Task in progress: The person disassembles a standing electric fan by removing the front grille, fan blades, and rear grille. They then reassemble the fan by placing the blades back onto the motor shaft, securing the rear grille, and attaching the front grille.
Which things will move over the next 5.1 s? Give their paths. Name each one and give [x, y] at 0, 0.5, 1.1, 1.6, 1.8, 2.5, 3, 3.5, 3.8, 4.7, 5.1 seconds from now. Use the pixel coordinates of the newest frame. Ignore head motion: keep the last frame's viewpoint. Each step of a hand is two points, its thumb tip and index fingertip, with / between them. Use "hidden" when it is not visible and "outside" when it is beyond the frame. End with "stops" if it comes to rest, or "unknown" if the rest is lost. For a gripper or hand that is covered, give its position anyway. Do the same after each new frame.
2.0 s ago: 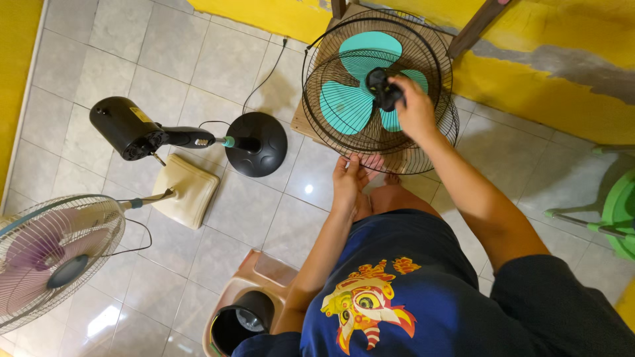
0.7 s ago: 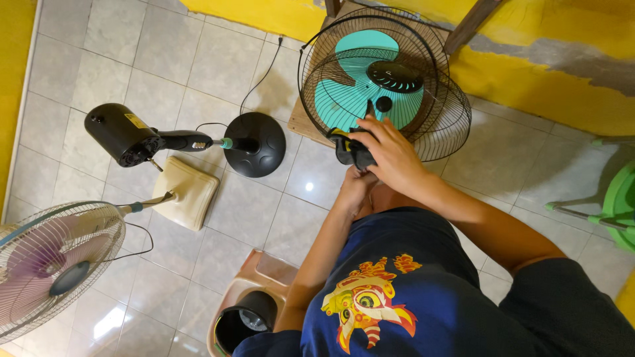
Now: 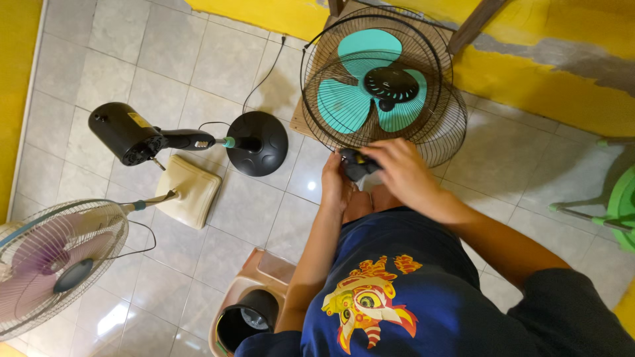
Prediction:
black wire grille with vented hub: [389, 97] [382, 104] [384, 102] [387, 98] [390, 95] [385, 105] [376, 99] [349, 96] [350, 108] [332, 99] [329, 91]
black and yellow cleaning cloth: [357, 164] [382, 89] [376, 96] [349, 158] [362, 164] [382, 91] [326, 168] [318, 119] [278, 90] [300, 68] [315, 131]
left hand: [336, 153]/[347, 145] [342, 150]/[364, 153] [338, 156]/[373, 163] [325, 155]/[360, 144] [321, 143]/[342, 138] [345, 155]/[361, 156] [302, 160]/[319, 160] [269, 164]/[293, 175] [281, 160]/[301, 176] [252, 174]/[274, 185] [251, 176]/[277, 188]
right hand: [381, 172]/[365, 154] [397, 100]/[388, 82] [388, 107]/[381, 91] [372, 174]/[354, 160] [380, 179]/[367, 165] [393, 99]/[391, 76] [345, 170]/[326, 165] [326, 137]/[313, 121] [289, 93]/[278, 92] [317, 61]/[304, 61] [330, 120]/[317, 123]

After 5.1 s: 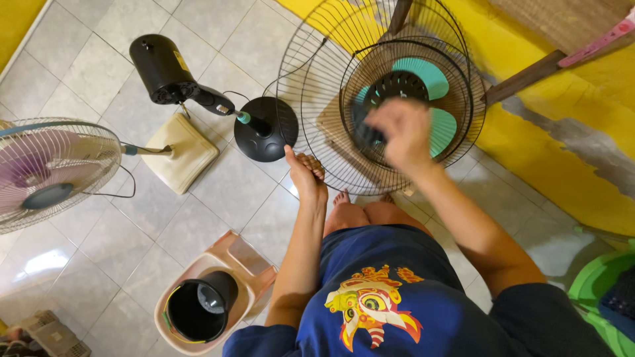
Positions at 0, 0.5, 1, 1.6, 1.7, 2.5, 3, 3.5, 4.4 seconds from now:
black wire grille with vented hub: [387, 95] [387, 93] [392, 98] [387, 98] [384, 100] [372, 108] [367, 109] [367, 91] [405, 105]
black and yellow cleaning cloth: [369, 125] [365, 112] [335, 79] [340, 143] [365, 99] [421, 87] [453, 143] [498, 132] [395, 103]
left hand: [283, 147]/[302, 168] [282, 145]/[302, 164] [286, 142]/[301, 161] [283, 146]/[301, 161] [282, 146]/[299, 164] [281, 149]/[296, 167] [363, 177]/[330, 167] [294, 153]/[303, 142] [310, 157]/[321, 145]
right hand: [387, 119]/[374, 118] [391, 116]/[371, 110] [357, 82]/[347, 80] [352, 142]/[347, 141] [374, 97]/[371, 98] [420, 92]/[421, 64] [466, 122]/[440, 123] [505, 123]/[505, 112] [398, 115]/[395, 97]

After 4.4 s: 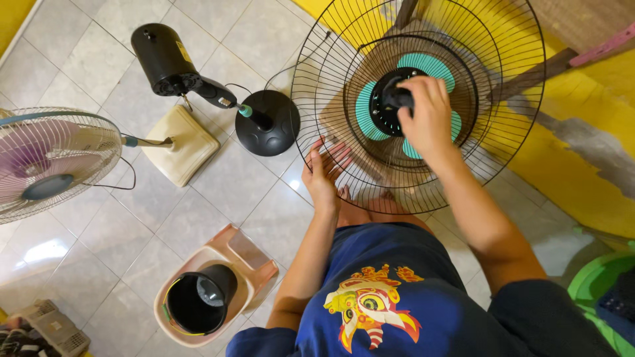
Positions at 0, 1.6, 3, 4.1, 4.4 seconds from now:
black wire grille with vented hub: [409, 100] [386, 97] [391, 107] [414, 108] [417, 112]
black and yellow cleaning cloth: [399, 98] [376, 167] [351, 143] [414, 92] [391, 113]
left hand: [311, 151]/[322, 140] [302, 144]/[310, 134] [320, 144]/[324, 134] [331, 144]/[335, 133] [332, 144]/[337, 134]
right hand: [402, 111]/[399, 92] [389, 169]/[382, 169] [359, 155]/[350, 141] [418, 110]/[408, 93] [402, 127]/[389, 113]

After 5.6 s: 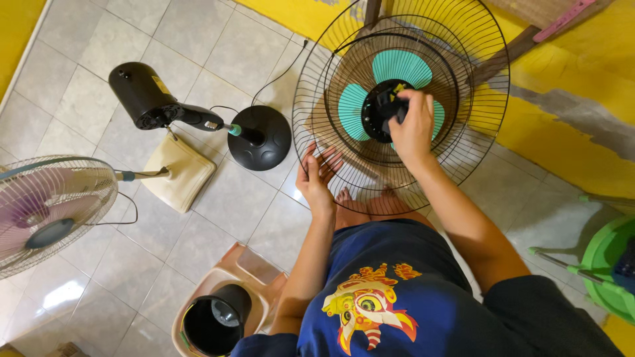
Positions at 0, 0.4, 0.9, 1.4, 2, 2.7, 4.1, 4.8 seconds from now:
black wire grille with vented hub: [393, 108] [388, 109] [389, 106] [382, 120] [384, 122] [349, 124] [311, 86] [361, 101]
black and yellow cleaning cloth: [396, 104] [390, 108] [371, 138] [312, 161] [321, 119] [398, 56] [401, 125] [330, 176]
left hand: [310, 157]/[314, 145] [315, 156]/[318, 143] [310, 156]/[313, 143] [318, 157]/[316, 148] [315, 160]/[310, 145] [282, 158]/[265, 138] [251, 163]/[268, 155] [284, 162]/[301, 156]
right hand: [389, 118]/[395, 98] [395, 121]/[384, 100] [371, 147]/[369, 130] [319, 158]/[303, 152] [333, 111]/[318, 110] [428, 66]/[401, 41] [404, 124]/[411, 116] [344, 171]/[329, 165]

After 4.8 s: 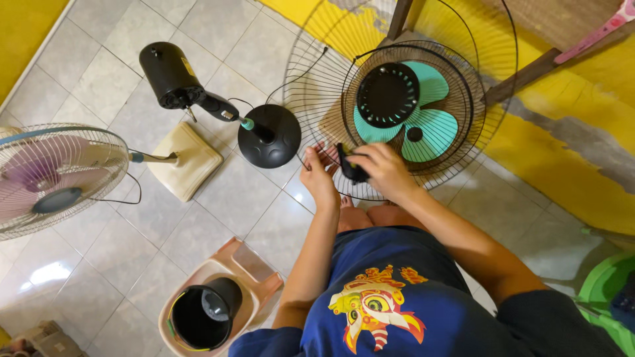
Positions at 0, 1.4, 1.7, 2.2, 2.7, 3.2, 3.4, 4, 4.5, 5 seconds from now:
black wire grille with vented hub: [390, 94] [389, 99] [405, 99] [382, 100] [411, 101] [422, 94] [424, 91] [396, 81] [393, 79] [370, 72]
black wire front grille: [417, 107] [417, 107] [417, 107] [417, 107] [417, 107] [417, 107] [417, 107] [425, 106] [443, 121] [481, 160]
teal three-blade fan propeller: [409, 112] [409, 112] [409, 112] [409, 112] [409, 112] [409, 112] [409, 112] [418, 110] [435, 123] [473, 158]
black and yellow cleaning cloth: [352, 165] [389, 150] [386, 111] [392, 142] [455, 169] [456, 175] [458, 178] [427, 188] [430, 200] [449, 240]
small round black blade cap: [415, 134] [415, 134] [415, 134] [415, 134] [415, 134] [415, 134] [415, 134] [423, 134] [435, 146] [465, 185]
left hand: [307, 147]/[323, 144] [305, 146]/[320, 145] [312, 147]/[326, 145] [313, 149]/[324, 148] [350, 130]/[357, 132] [357, 125]/[355, 129] [359, 124]/[355, 126] [329, 137]/[330, 134] [326, 132]/[327, 129] [314, 126]/[313, 123]
right hand: [367, 162]/[353, 153] [409, 155]/[394, 139] [397, 122]/[389, 100] [397, 147]/[396, 128] [450, 153]/[471, 159] [469, 160]/[465, 163] [473, 165]/[462, 167] [436, 167]/[437, 169] [448, 183]/[445, 184] [469, 230]/[470, 229]

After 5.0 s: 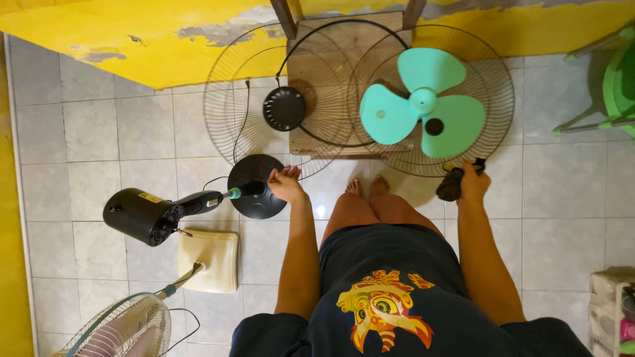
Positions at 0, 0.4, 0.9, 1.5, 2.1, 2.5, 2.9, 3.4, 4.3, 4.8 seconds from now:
black wire grille with vented hub: [284, 106] [308, 106] [350, 105] [348, 99] [351, 92] stops
black wire front grille: [430, 100] [423, 89] [362, 98] [355, 89] stops
teal three-blade fan propeller: [423, 101] [417, 91] [351, 97] [344, 88] [344, 85] [349, 86] stops
black and yellow cleaning cloth: [455, 180] [450, 176] [414, 160] [409, 147] [401, 161] [400, 140] [395, 135] [433, 130] [394, 145] [388, 135]
thin black grille rim ring: [344, 83] [344, 83] [344, 83] [344, 83] [344, 83] [351, 84] [323, 112] [349, 80] [427, 94] [421, 103]
small round black blade cap: [434, 127] [429, 117] [368, 115] [360, 106] [360, 103] [363, 104] [363, 104] [363, 104] hidden hidden
left hand: [276, 172]/[274, 169] [293, 163]/[288, 158] [309, 151]/[309, 148] [313, 145]/[309, 142] [315, 143]/[313, 140] [316, 146]/[311, 141] [280, 143]/[256, 150] [259, 150]/[267, 142] [388, 171]/[387, 163] [363, 175]/[368, 175]
right hand: [465, 160]/[466, 158] [459, 157]/[459, 154] [417, 140]/[417, 141] [420, 126]/[415, 133] [402, 139]/[412, 140] [401, 120]/[410, 112] [391, 115]/[395, 106] [436, 99]/[439, 90] [383, 154]/[402, 136] [382, 137]/[396, 132]

